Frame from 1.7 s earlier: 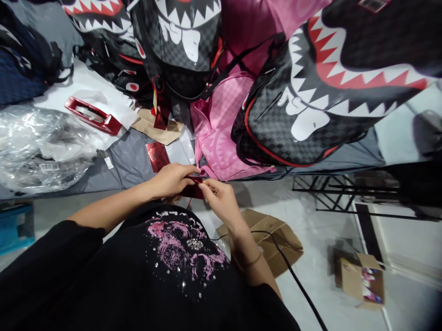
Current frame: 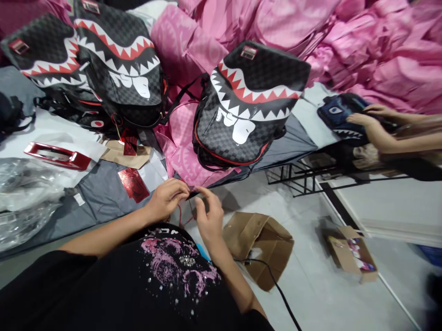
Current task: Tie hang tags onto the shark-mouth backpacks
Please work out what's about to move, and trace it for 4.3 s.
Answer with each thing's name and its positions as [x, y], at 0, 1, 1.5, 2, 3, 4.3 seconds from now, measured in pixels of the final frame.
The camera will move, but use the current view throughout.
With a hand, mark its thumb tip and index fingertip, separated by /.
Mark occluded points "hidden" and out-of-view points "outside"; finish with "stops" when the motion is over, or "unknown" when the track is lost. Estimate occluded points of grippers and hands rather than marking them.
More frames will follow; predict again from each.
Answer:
red and yellow hang tag: [191, 193] [169, 162] [158, 150] [167, 153] [180, 152] [190, 158]
left hand: [189, 193]/[188, 196] [166, 151]/[168, 155] [182, 142]/[188, 142] [194, 153]/[199, 156] [183, 143]/[183, 143] [193, 152]/[193, 155]
right hand: [195, 198]/[195, 192] [173, 167]/[169, 168] [193, 149]/[195, 146] [198, 155]/[199, 155] [200, 152]/[198, 152] [194, 159]/[191, 155]

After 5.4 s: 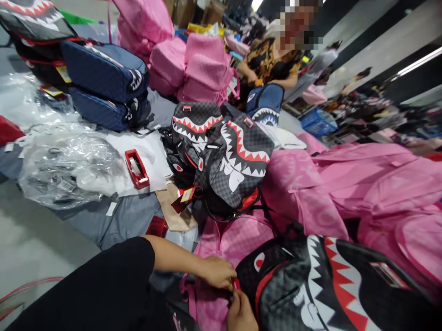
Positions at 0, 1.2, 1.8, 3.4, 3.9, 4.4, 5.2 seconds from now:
red and yellow hang tag: [236, 285] [234, 269] [222, 265] hidden hidden [207, 265] [207, 261]
left hand: [233, 294]/[232, 288] [238, 289]/[239, 294] [239, 302]/[237, 303] [228, 297]/[227, 295] [229, 298]/[226, 301] [231, 301]/[231, 303] [229, 297]/[227, 299]

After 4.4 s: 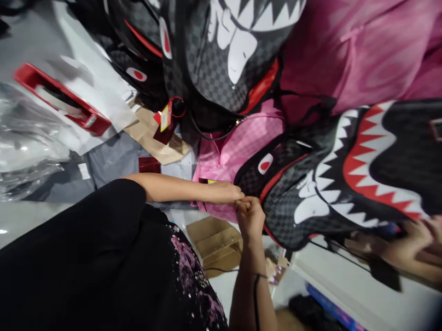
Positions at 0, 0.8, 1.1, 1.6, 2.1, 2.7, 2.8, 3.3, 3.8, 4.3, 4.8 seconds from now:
red and yellow hang tag: [209, 182] [209, 179] hidden hidden hidden hidden hidden [227, 196] [234, 197] stops
left hand: [235, 201]/[236, 200] [234, 199]/[232, 200] [232, 198]/[230, 201] [230, 197]/[229, 201] [234, 198]/[235, 197] [236, 196]/[244, 196] [237, 194]/[245, 194] [238, 197]/[244, 191] [242, 195]/[237, 196] [247, 199]/[236, 196] [248, 200]/[236, 197]
right hand: [237, 200]/[240, 202] [238, 201]/[241, 202] [237, 200]/[241, 201] [238, 201]/[240, 202] [238, 200]/[241, 202] [243, 200]/[242, 202] [245, 201]/[243, 199] [243, 199]/[237, 197] [248, 202]/[241, 199] stops

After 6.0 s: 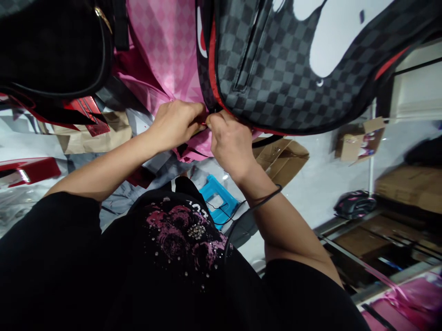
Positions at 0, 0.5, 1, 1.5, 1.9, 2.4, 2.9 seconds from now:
left hand: [200, 124]/[201, 122] [200, 125]/[199, 124] [202, 124]/[202, 123] [200, 128]/[202, 123] [198, 128]/[200, 125] [200, 131]/[200, 129] [207, 134]/[210, 132]
right hand: [212, 124]/[204, 126] [209, 124]/[203, 127] [209, 123]/[204, 127] [209, 123]/[204, 127] [211, 125]/[205, 121] [210, 128]/[206, 126] [213, 131]/[218, 128]

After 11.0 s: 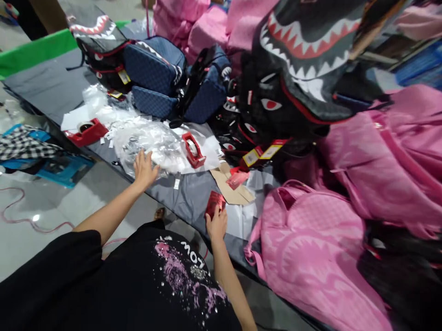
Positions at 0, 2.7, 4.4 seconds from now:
clear plastic bag bundle: [144, 147] [23, 257] [126, 195]
left hand: [159, 166]/[152, 153] outside [108, 180]/[105, 186]
right hand: [209, 214]/[217, 207] [34, 268]/[49, 251] [160, 160]/[169, 149]

